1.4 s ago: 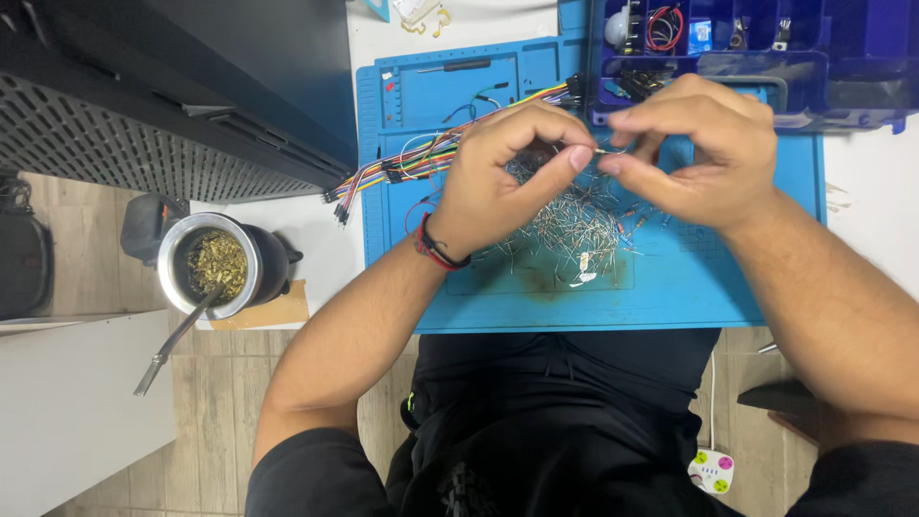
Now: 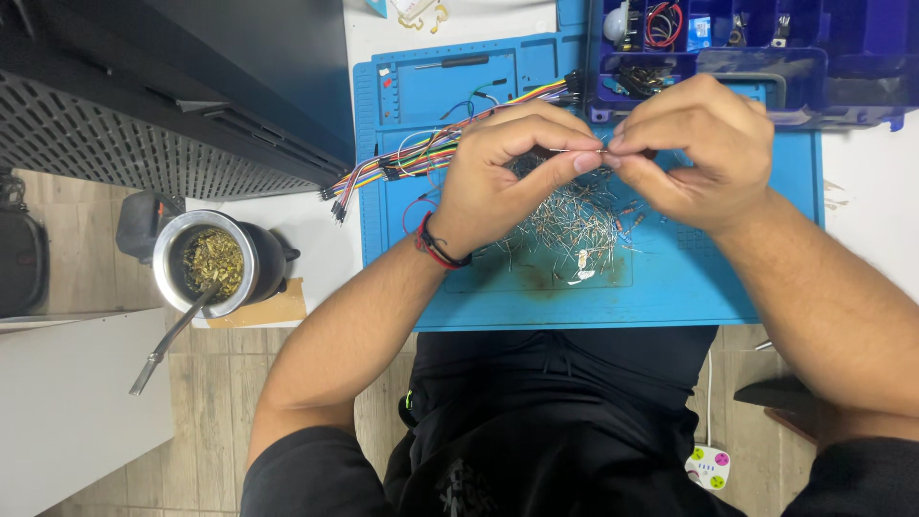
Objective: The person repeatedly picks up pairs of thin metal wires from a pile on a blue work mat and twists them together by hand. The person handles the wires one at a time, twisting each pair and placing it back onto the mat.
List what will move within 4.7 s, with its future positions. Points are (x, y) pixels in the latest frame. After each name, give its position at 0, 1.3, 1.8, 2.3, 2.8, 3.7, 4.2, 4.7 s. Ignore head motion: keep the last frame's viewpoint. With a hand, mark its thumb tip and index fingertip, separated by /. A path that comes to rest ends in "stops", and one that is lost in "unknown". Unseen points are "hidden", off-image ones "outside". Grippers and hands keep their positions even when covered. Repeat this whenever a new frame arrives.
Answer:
left hand: (594, 167)/(593, 168) (548, 113)/(559, 83) (564, 120)/(573, 104) (568, 209)/(580, 179) (567, 193)/(562, 197) (585, 154)/(581, 135) (584, 151)/(584, 155) (593, 167)/(593, 152)
right hand: (605, 149)/(618, 151) outside/(802, 41) unknown

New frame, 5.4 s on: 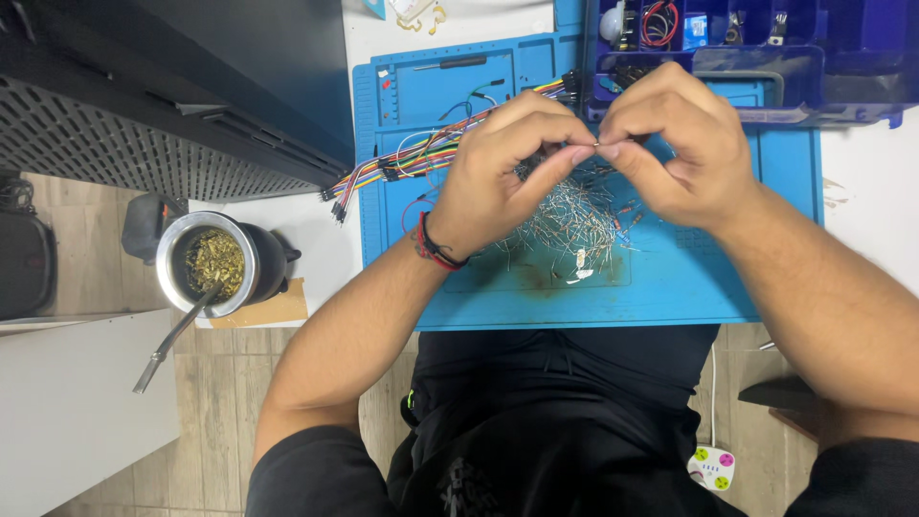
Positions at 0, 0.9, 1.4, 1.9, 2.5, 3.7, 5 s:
left hand: (587, 159)/(589, 153) (586, 166)/(582, 165) (591, 169)/(588, 164) (574, 157)/(560, 151) (588, 156)/(587, 136) (592, 165)/(591, 160) (583, 153)/(592, 148)
right hand: (603, 146)/(610, 150) (598, 152)/(614, 157) (602, 151)/(618, 152) (624, 151)/(647, 131) (595, 153)/(613, 132) (609, 142)/(609, 144) (604, 146)/(608, 143)

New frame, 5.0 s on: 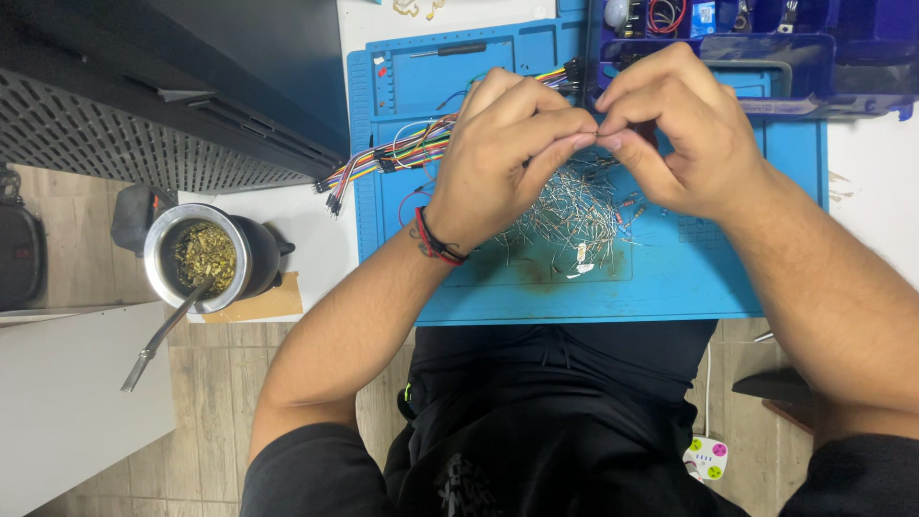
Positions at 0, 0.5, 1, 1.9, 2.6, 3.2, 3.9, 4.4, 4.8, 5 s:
thin wire-lead resistor: hidden hidden hidden hidden hidden hidden hidden (570, 144) (592, 129) (594, 126)
left hand: (587, 143)/(596, 138) (580, 136)/(590, 137) (584, 137)/(589, 137) (598, 152)/(598, 144) (582, 137)/(582, 137) (538, 159)/(569, 140) (549, 159)/(540, 161) (562, 147)/(553, 153) (591, 145)/(592, 119) (585, 140)/(580, 138)
right hand: (608, 136)/(612, 133) (613, 122)/(619, 126) (608, 123)/(619, 110) (607, 138)/(616, 138) unknown

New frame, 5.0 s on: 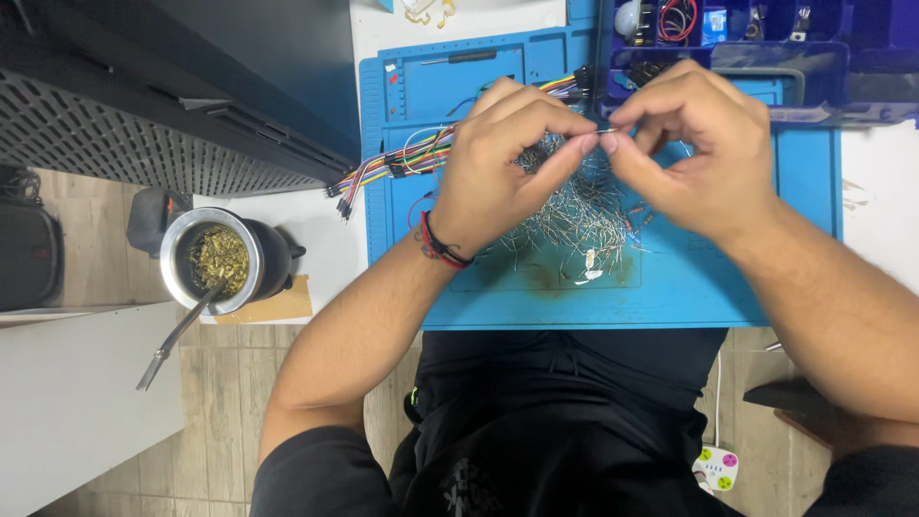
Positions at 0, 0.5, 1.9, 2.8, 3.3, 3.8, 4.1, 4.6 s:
left hand: (594, 146)/(589, 144) (605, 161)/(593, 135) (593, 157)/(588, 155) (603, 165)/(591, 157) (602, 157)/(598, 143) (590, 149)/(594, 146) stops
right hand: (605, 137)/(620, 126) (613, 121)/(614, 121) (601, 154)/(615, 139) (617, 138)/(620, 143) (612, 138)/(616, 136) (622, 129)/(621, 136) (621, 125)/(623, 134) (608, 134)/(618, 111)

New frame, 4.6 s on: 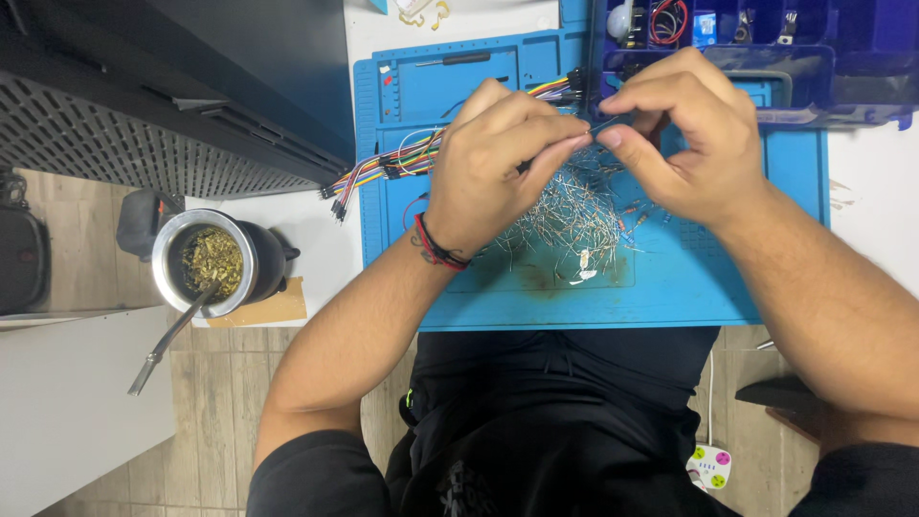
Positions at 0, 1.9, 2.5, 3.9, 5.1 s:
left hand: (584, 148)/(585, 143) (568, 133)/(549, 130) (573, 138)/(552, 139) (572, 159)/(569, 167) (588, 151)/(592, 140)
right hand: (600, 138)/(610, 115) (738, 77)/(750, 73) (644, 177)/(661, 179) outside (606, 130)/(615, 129)

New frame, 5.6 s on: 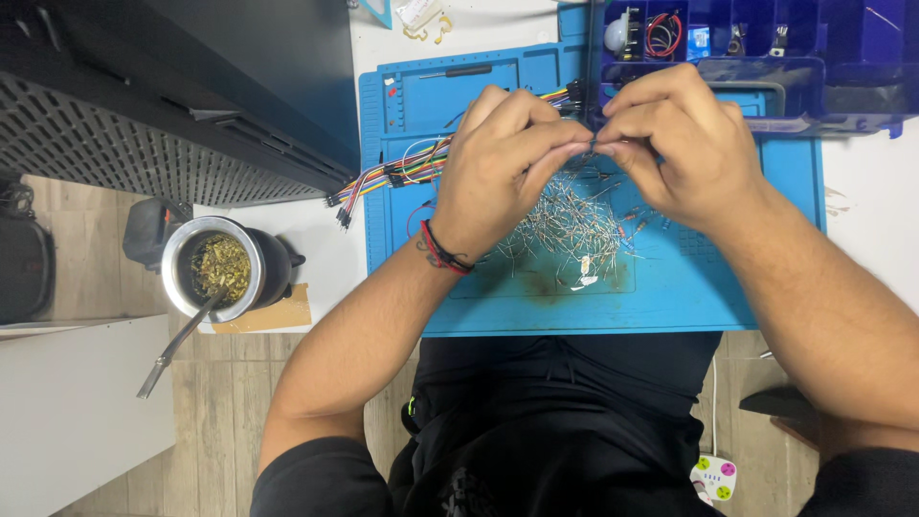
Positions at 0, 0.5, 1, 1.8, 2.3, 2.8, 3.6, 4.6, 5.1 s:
thin wire-lead resistor: (593, 144) (593, 149) (595, 147) (602, 148) (607, 149) (604, 148) (601, 144) (600, 126) (602, 115)
right hand: (603, 146)/(611, 136) (608, 147)/(608, 146) (607, 143)/(611, 148) (607, 150)/(613, 146) (607, 158)/(616, 149) (608, 154)/(615, 149) (613, 143)/(613, 139) (595, 166)/(615, 108) (594, 164)/(619, 87)

